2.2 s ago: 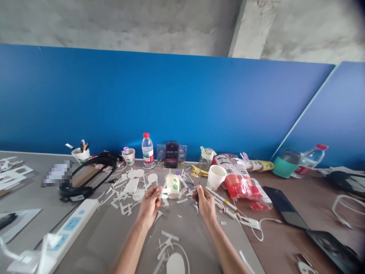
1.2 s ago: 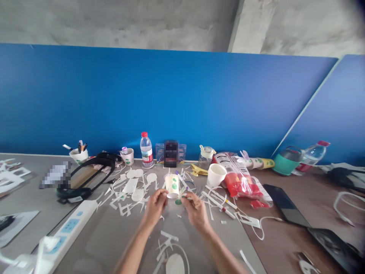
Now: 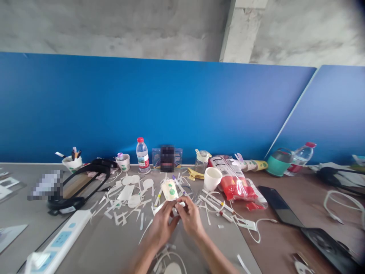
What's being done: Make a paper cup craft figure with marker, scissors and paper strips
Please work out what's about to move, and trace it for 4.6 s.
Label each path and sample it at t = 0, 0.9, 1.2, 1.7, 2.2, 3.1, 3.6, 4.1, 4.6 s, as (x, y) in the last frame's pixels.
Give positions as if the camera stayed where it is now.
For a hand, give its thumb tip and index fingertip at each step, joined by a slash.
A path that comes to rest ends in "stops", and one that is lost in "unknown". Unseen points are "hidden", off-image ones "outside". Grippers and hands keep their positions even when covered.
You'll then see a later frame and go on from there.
paper cup with green print: (170, 190) (157, 196) (157, 194) (165, 200) (172, 210) (164, 220) stops
white marker pen: (206, 214) (206, 214) (206, 214) (206, 214) (206, 214) (206, 214) (206, 214) (206, 214) (197, 193)
white paper strip: (179, 205) (156, 194) (155, 192) (155, 194) (166, 197) (160, 194) (157, 192) (160, 197) (163, 197)
left hand: (176, 216)/(181, 202) (163, 198)/(163, 200) (161, 197)/(161, 200) (159, 195)/(160, 192) (166, 202)/(167, 206) unknown
right hand: (177, 203)/(176, 203) (178, 188)/(178, 188) (169, 198)/(175, 182) (181, 204)/(176, 187) (182, 219)/(175, 199) (210, 194)/(208, 189) (222, 207)/(217, 209) (213, 195)/(212, 194) (197, 193)/(197, 200)

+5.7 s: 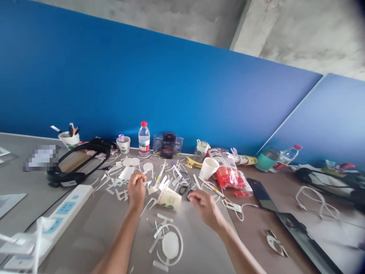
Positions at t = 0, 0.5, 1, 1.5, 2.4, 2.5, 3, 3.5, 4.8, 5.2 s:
white paper strip: (147, 183) (148, 182) (149, 183) (154, 183) (163, 183) (164, 182) stops
left hand: (141, 179)/(145, 179) (143, 179)/(146, 179) (144, 180)/(147, 180) (145, 180)/(148, 180) (159, 181)/(159, 170) (160, 182)/(163, 174) (157, 177)/(158, 172) (163, 181)/(164, 173) (161, 182)/(163, 185) (156, 181)/(156, 183)
right hand: (192, 198)/(187, 200) (176, 222)/(172, 229) (199, 189)/(194, 190) (184, 181)/(182, 185) (174, 183)/(163, 182) (172, 183)/(160, 183) (170, 180)/(168, 183) (168, 180)/(166, 184) (176, 178)/(172, 181) (181, 174)/(177, 178)

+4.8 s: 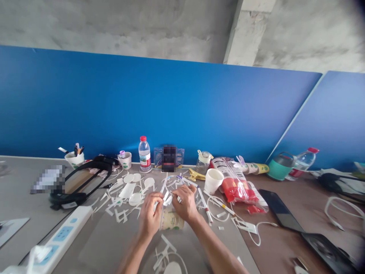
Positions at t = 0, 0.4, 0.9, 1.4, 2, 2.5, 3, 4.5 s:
paper cup with green print: (172, 220) (172, 220) (172, 220) (172, 220) (172, 220) (177, 201) (168, 210) (172, 213)
white paper strip: (167, 198) (165, 198) (159, 189) (164, 196) (157, 207) (164, 204) (166, 196) (171, 199)
left hand: (160, 200)/(163, 204) (155, 199)/(156, 202) (152, 193)/(153, 195) (149, 191)/(158, 198) (146, 191)/(155, 191) (170, 206)/(171, 197) (164, 198)/(167, 197) (167, 201)/(170, 200)
right hand: (177, 195)/(173, 199) (182, 189)/(179, 195) (182, 185)/(178, 183) (169, 194)/(168, 196) (173, 228)/(176, 191) (176, 208)/(191, 185) (182, 197)/(183, 198) (175, 199)/(177, 198)

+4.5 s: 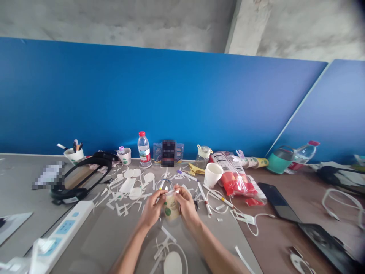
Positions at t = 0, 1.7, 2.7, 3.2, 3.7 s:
right hand: (174, 193)/(177, 192) (172, 194)/(174, 194) (176, 193)/(180, 176) (184, 189)/(185, 190) (176, 193)/(179, 196)

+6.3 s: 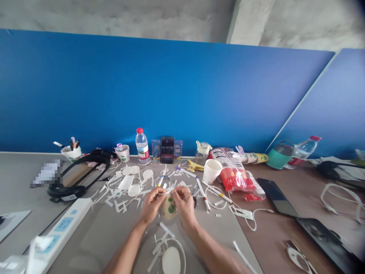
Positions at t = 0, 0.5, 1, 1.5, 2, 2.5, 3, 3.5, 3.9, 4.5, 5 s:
paper cup with green print: (169, 205) (169, 208) (170, 204) (170, 204) (169, 200) (168, 203) (170, 203) (167, 198) (169, 199) (172, 206) (173, 199)
right hand: (174, 191)/(175, 192) (172, 192)/(173, 186) (177, 189)/(177, 185) (176, 190)/(174, 190) (178, 191)/(175, 194) (176, 191)/(177, 195) (176, 189)/(178, 188) (173, 190)/(171, 188) (173, 190)/(173, 190) (177, 197)/(174, 186) (183, 188)/(180, 188)

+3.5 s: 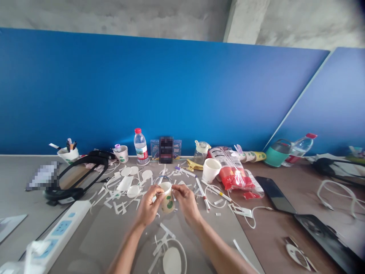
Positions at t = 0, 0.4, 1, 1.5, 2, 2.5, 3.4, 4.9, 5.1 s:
paper cup with green print: (167, 198) (169, 199) (172, 206) (172, 199) (169, 189) (168, 190) (166, 189) (167, 208) (167, 208)
white paper strip: (167, 191) (168, 191) (171, 191) (174, 187) (172, 194) stops
left hand: (164, 193)/(164, 197) (165, 194)/(164, 199) (167, 197)/(167, 202) (166, 194)/(168, 196) (168, 195)/(172, 193) (169, 195)/(174, 194) (168, 194)/(172, 193) (161, 194)/(164, 194) (161, 193)/(162, 193)
right hand: (172, 190)/(170, 189) (172, 191)/(173, 190) (177, 197)/(174, 186) (182, 188)/(179, 188) (174, 193)/(172, 197) (174, 192)/(172, 197) (175, 193)/(171, 196) (179, 196)/(179, 196) (180, 196)/(179, 195)

